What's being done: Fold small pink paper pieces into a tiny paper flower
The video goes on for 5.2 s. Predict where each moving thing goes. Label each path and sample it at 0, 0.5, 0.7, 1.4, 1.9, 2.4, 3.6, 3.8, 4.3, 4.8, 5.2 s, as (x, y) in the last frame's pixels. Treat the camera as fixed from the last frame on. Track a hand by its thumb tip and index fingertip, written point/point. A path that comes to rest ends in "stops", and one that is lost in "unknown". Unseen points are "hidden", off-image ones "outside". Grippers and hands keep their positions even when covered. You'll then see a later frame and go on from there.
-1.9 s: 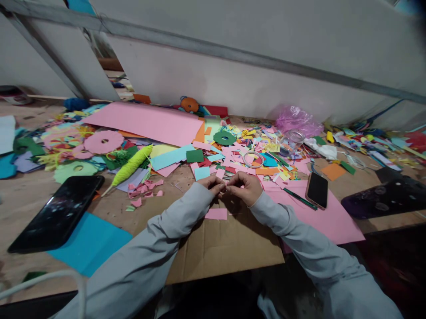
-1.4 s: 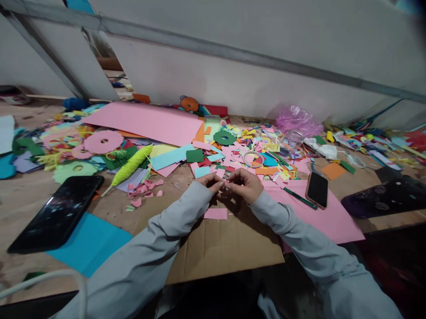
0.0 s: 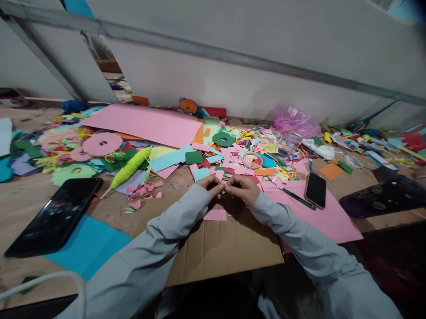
right hand: (224, 188)/(228, 189) (225, 189)/(223, 186) (227, 187)/(227, 186) (227, 185)/(227, 185) (228, 185)/(228, 184) (226, 184)/(230, 181) (227, 186)/(226, 183) (227, 186)/(223, 185) (228, 183)/(230, 182) stops

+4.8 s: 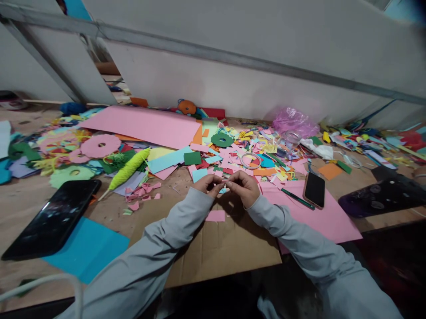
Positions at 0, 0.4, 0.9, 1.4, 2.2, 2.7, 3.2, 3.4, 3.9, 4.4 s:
left hand: (224, 184)/(223, 183) (223, 183)/(223, 184) (222, 182)/(222, 183) (218, 177)/(216, 178) (218, 178)/(216, 179) (219, 180)/(220, 180) stops
right hand: (227, 182)/(228, 183) (226, 183)/(228, 184) (229, 181)/(229, 182) (236, 181)/(236, 179) (239, 177)/(240, 178) (240, 179)/(236, 169) (233, 185)/(230, 178) stops

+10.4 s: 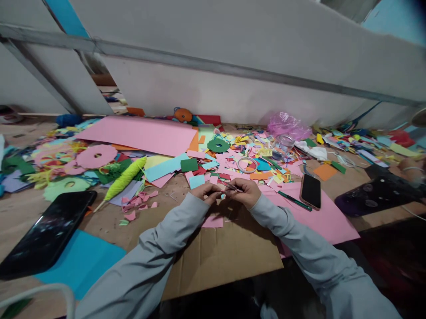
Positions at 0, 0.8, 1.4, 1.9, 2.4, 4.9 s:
tiny folded pink paper piece: (224, 192) (223, 193) (222, 191) (219, 185) (189, 170) hidden
small metal snips: (232, 186) (230, 188) (230, 186) (228, 182) (227, 189) (224, 198)
left hand: (222, 194)/(221, 193) (221, 194)/(221, 193) (223, 190)/(220, 194) (220, 187)/(218, 191) (187, 168)/(188, 170) (153, 210)/(149, 210)
right hand: (225, 193)/(226, 192) (226, 195)/(227, 194) (225, 192)/(226, 193) (225, 187)/(226, 189) (224, 190)/(225, 191) (220, 205)/(221, 203)

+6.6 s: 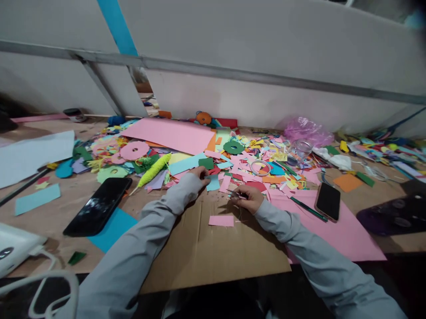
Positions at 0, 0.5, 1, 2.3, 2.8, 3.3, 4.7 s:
clear round plastic lid: (260, 168) (259, 168) (257, 179) stops
pink paper square: hidden hidden hidden (253, 157) (222, 173) (217, 174) (223, 175)
left hand: (208, 181)/(207, 177) (208, 176)/(207, 173) (208, 175)/(207, 174) (211, 173)/(210, 163) (221, 178)/(220, 179) (214, 172)/(212, 176) (214, 176)/(214, 179)
right hand: (232, 200)/(232, 198) (260, 177)/(257, 169) (262, 176)/(264, 175) (255, 160)/(255, 159) (222, 175)/(231, 175) (247, 167)/(246, 158) (231, 158)/(237, 164)

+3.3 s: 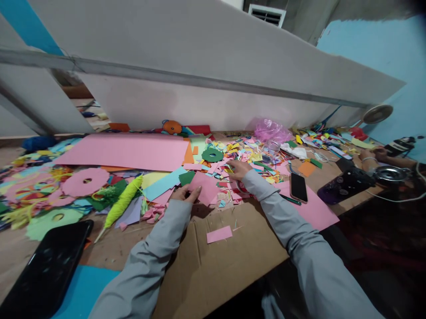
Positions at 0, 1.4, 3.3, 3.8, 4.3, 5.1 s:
pink paper square: (205, 188) (211, 187) (201, 194) (202, 194) (199, 197) hidden
small teal-blue paper piece: hidden hidden hidden (249, 159) (212, 189) (205, 188)
right hand: (230, 172)/(227, 164) (218, 170)/(224, 174) (251, 170)/(252, 159) (255, 154)/(255, 153) (219, 178)/(219, 176) (234, 168)/(233, 159)

